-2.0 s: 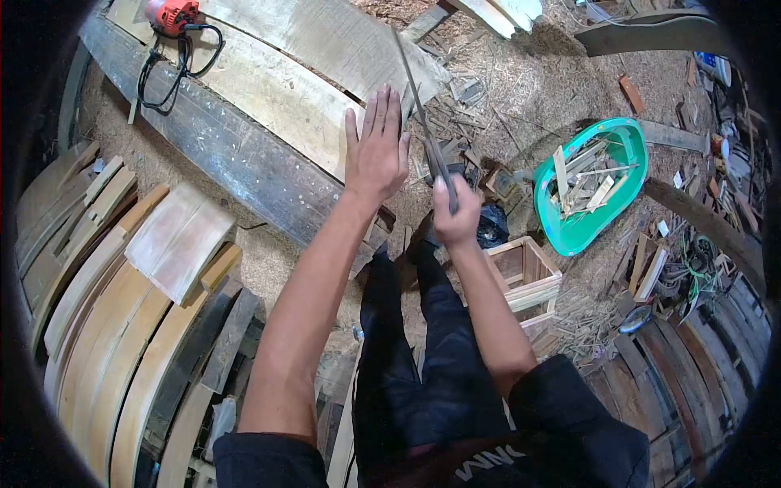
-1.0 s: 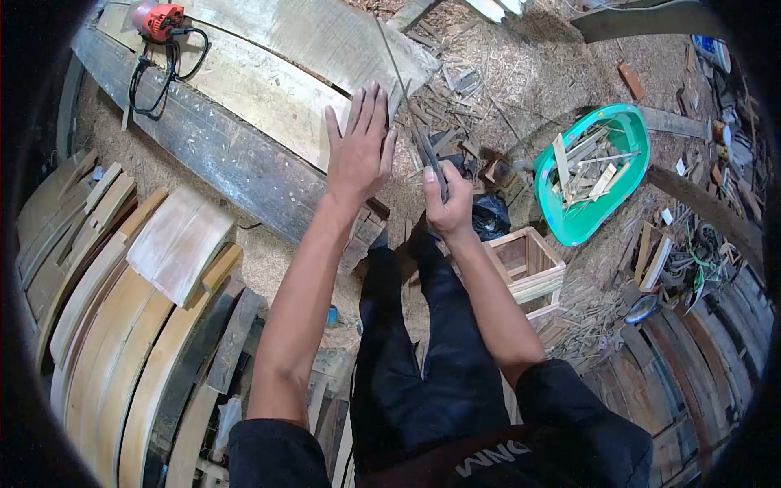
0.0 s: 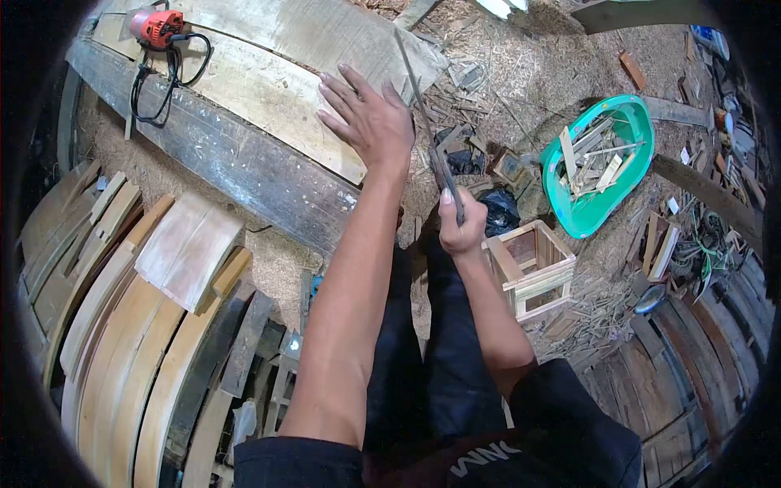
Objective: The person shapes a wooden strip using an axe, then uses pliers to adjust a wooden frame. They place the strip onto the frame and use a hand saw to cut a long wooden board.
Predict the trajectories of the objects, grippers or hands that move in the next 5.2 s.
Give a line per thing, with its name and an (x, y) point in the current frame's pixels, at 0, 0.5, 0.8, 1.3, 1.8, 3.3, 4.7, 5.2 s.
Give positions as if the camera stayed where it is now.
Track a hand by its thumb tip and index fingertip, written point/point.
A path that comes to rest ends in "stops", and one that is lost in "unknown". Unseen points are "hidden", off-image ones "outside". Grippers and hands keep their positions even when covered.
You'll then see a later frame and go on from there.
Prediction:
hand saw: (430, 132) (439, 153) (439, 157) (427, 121) (435, 138) (429, 123) (440, 144) (427, 114)
right hand: (443, 194)/(445, 208) (454, 215)/(456, 229) (453, 221)/(452, 231) (441, 180)/(443, 195) (454, 204)/(453, 215) (451, 186)/(452, 199) (457, 211)/(457, 220) (447, 175)/(449, 188)

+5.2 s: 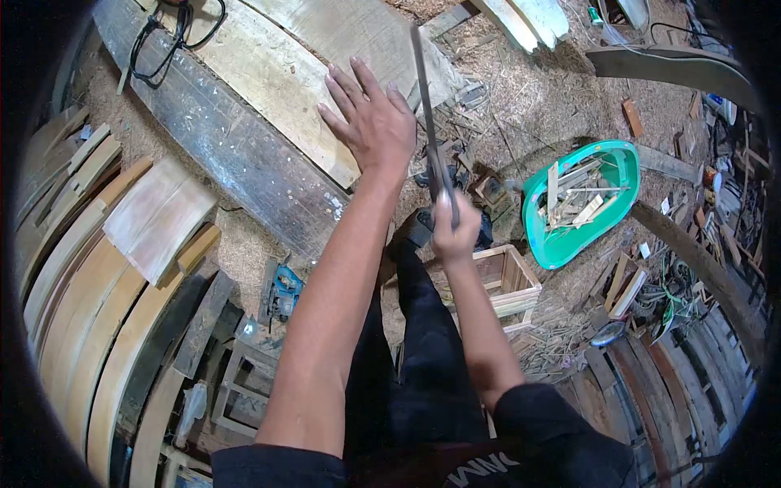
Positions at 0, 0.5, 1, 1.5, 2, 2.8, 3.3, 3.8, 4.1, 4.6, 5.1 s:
hand saw: (432, 132) (433, 142) (435, 149) (432, 136) (440, 159) (428, 121) (437, 171) (429, 126) (431, 150) (429, 122) (438, 170)
right hand: (440, 197)/(439, 210) (441, 206)/(440, 219) (443, 217)/(443, 228) (439, 202)/(437, 213) (446, 230)/(440, 235) (433, 181)/(431, 195) (441, 237)/(438, 245) (438, 194)/(438, 210) (438, 220)/(437, 231) (433, 188)/(434, 202) (442, 239)/(438, 249)

